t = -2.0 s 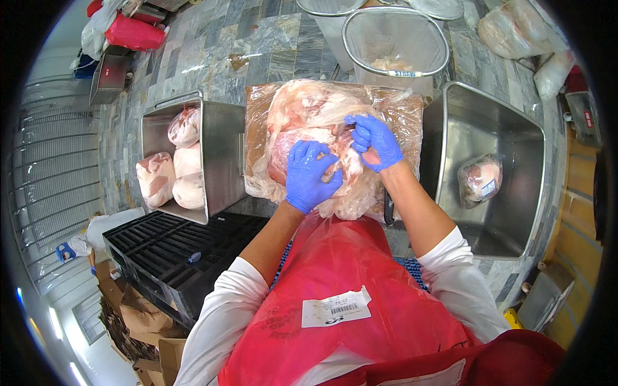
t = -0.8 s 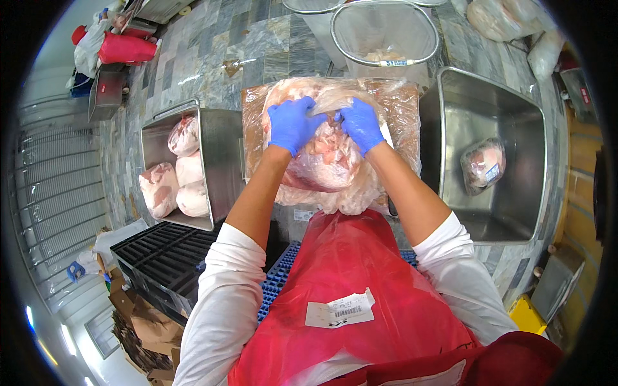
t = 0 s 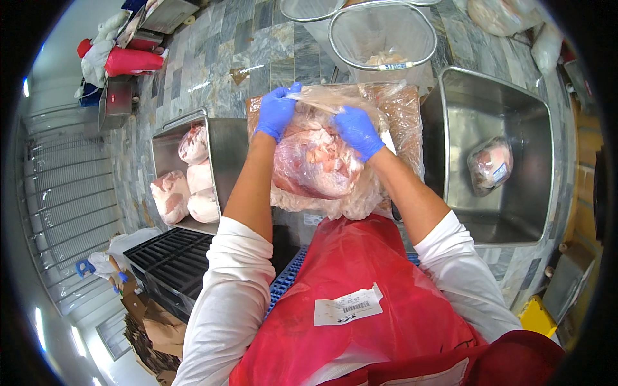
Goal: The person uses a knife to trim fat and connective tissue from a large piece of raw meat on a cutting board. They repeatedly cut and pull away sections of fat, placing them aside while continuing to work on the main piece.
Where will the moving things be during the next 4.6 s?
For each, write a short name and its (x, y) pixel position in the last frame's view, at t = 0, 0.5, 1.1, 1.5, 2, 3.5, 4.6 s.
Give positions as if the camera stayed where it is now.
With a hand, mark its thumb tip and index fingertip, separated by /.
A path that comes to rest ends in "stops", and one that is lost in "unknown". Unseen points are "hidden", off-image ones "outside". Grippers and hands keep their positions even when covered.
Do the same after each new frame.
black-handled butcher knife: (391, 154) (391, 154) (391, 154) (391, 154) (391, 154) (393, 189) (375, 187)
crumpled clear plastic meat bag: (333, 152) (341, 154) (352, 178) (338, 182) (320, 182) (314, 183) (304, 179)
left hand: (303, 92)/(300, 98) (303, 111)/(294, 96) (343, 184)/(352, 167) (317, 194)/(316, 178) (292, 161)/(299, 161) (277, 129)/(262, 131) (300, 117)/(273, 97)
right hand: (333, 119)/(331, 121) (368, 122)/(363, 126) (363, 194)/(363, 179) (356, 135)/(360, 126) (291, 218)/(279, 211) (414, 232)/(422, 208) (381, 229)/(384, 198)

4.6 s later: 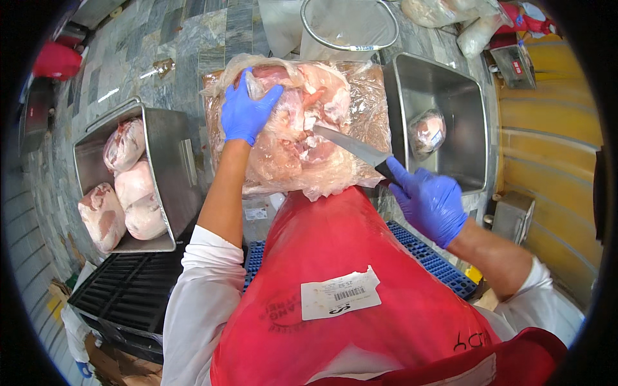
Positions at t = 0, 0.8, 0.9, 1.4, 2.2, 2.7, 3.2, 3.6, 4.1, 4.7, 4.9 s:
black-handled butcher knife: (369, 155) (325, 163) (327, 163) (372, 161) (374, 109) (376, 132) (344, 139) (354, 153) (365, 168) (370, 131) (367, 132)
large raw pork leg: (297, 119) (282, 104) (280, 103) (288, 103) (295, 114) (299, 112) (294, 117) (290, 116) (300, 113) (305, 110) (307, 115)
crumpled clear plastic meat bag: (282, 159) (267, 147) (266, 147) (284, 150) (285, 158) (287, 153) (280, 161) (278, 161) (289, 157) (295, 154) (298, 157)
left hand: (280, 90)/(244, 70) (254, 78)/(224, 68) (248, 83)/(220, 75) (268, 74)/(238, 63) (259, 80)/(242, 73) (268, 77)/(253, 68) (263, 73)/(251, 67) (259, 71)/(243, 70) (284, 92)/(247, 78) (280, 87)/(256, 75) (283, 89)/(263, 77)
right hand: (397, 188)/(394, 161) (325, 193)/(334, 174) (330, 195)/(336, 175) (386, 192)/(390, 167) (416, 129)/(405, 106) (410, 159)/(399, 132) (368, 159)/(364, 139) (374, 187)/(374, 162) (383, 203)/(381, 181) (399, 157)/(399, 149) (395, 163)/(386, 143)

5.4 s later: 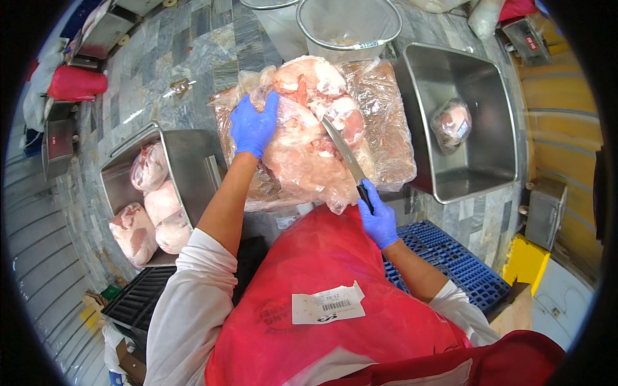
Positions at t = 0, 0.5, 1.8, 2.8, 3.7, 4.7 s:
black-handled butcher knife: (351, 165) (330, 159) (368, 138) (334, 133) (374, 117) (337, 137)
left hand: (275, 95)/(261, 90) (268, 91)/(251, 95) (265, 105)/(261, 92) (255, 117)/(252, 107) (268, 99)/(257, 96) (238, 109)/(233, 115)
right hand: (359, 201)/(366, 179) (330, 199)/(337, 179) (404, 174)/(399, 148) (350, 174)/(352, 152) (414, 143)/(412, 130) (364, 172)/(354, 159)

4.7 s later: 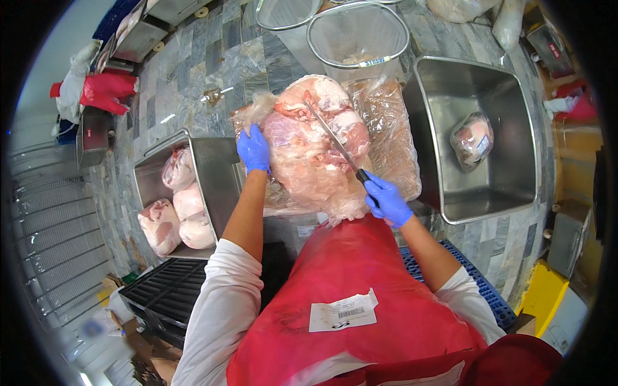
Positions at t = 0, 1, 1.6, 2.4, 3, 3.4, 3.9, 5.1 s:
black-handled butcher knife: (343, 152) (371, 201) (386, 189) (393, 188) (375, 183) (373, 184) (375, 191) (398, 201)
crumpled clear plastic meat bag: (306, 173) (308, 181) (313, 182) (320, 172) (318, 176) (291, 162) (308, 171) (316, 173)
left hand: (255, 124)/(251, 128) (310, 121)/(308, 120) (312, 142)/(307, 137) (318, 119)/(300, 76) (306, 200)/(316, 182) (228, 144)/(231, 127) (315, 126)/(312, 90) (308, 119)/(303, 92)
right hand: (366, 186)/(360, 173) (394, 235)/(394, 209) (405, 227)/(407, 201) (411, 225)/(413, 200) (396, 215)/(395, 196) (393, 216)/(392, 197) (395, 222)/(393, 205) (428, 238)/(428, 210)

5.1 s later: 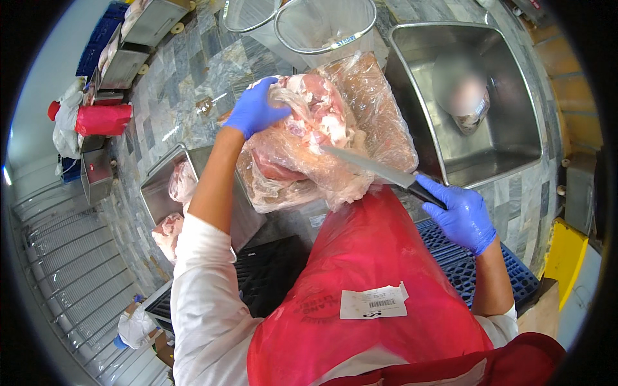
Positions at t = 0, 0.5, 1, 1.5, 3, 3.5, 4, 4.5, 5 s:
black-handled butcher knife: (387, 174) (387, 164) (387, 165) (381, 181) (307, 103) (358, 130) (359, 142) (307, 122) (359, 125)
large raw pork leg: (301, 126) (295, 126) (295, 126) (304, 125) (317, 122) (319, 121) (316, 121) (318, 118) (324, 117)
crumpled clear plastic meat bag: (304, 159) (283, 156) (264, 160) (275, 153) (306, 158) (311, 157) (313, 157) (316, 152) (318, 153)
left hand: (285, 107)/(276, 83) (295, 200)/(302, 197) (228, 136)/(220, 115) (296, 91)/(275, 73) (275, 103)/(272, 103) (273, 104)/(277, 107) (266, 110)/(273, 114) (270, 107)/(275, 105) (274, 104)/(281, 109)
right hand: (426, 208)/(421, 178) (416, 203)/(414, 176) (416, 202)/(414, 175) (409, 217)/(407, 189) (337, 98)/(338, 91) (394, 168)/(380, 141) (390, 183)/(384, 155) (339, 137)/(336, 116) (399, 151)/(381, 126)

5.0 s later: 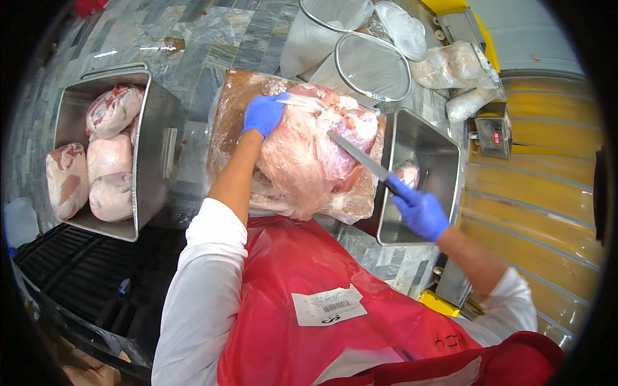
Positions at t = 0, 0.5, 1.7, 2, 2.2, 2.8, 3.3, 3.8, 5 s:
black-handled butcher knife: (372, 166) (337, 176) (388, 156) (378, 158) (368, 167) (363, 179) (381, 170) (378, 168) (351, 180)
crumpled clear plastic meat bag: (292, 164) (283, 163) (292, 173) (295, 172) (295, 173) (289, 174) (292, 171) (294, 176) (292, 182)
left hand: (285, 96)/(280, 104) (271, 97)/(265, 105) (290, 106)/(270, 91) (289, 105)/(273, 93) (290, 105)/(278, 95) (280, 102)/(268, 94) (284, 100)/(270, 92) (284, 101)/(274, 94) (323, 133)/(306, 113)
right hand: (395, 200)/(391, 177) (338, 209)/(345, 191) (424, 182)/(413, 163) (407, 189)/(398, 168) (384, 201)/(383, 180) (379, 222)/(382, 200) (417, 202)/(410, 181) (405, 200)/(398, 180) (359, 217)/(364, 196)

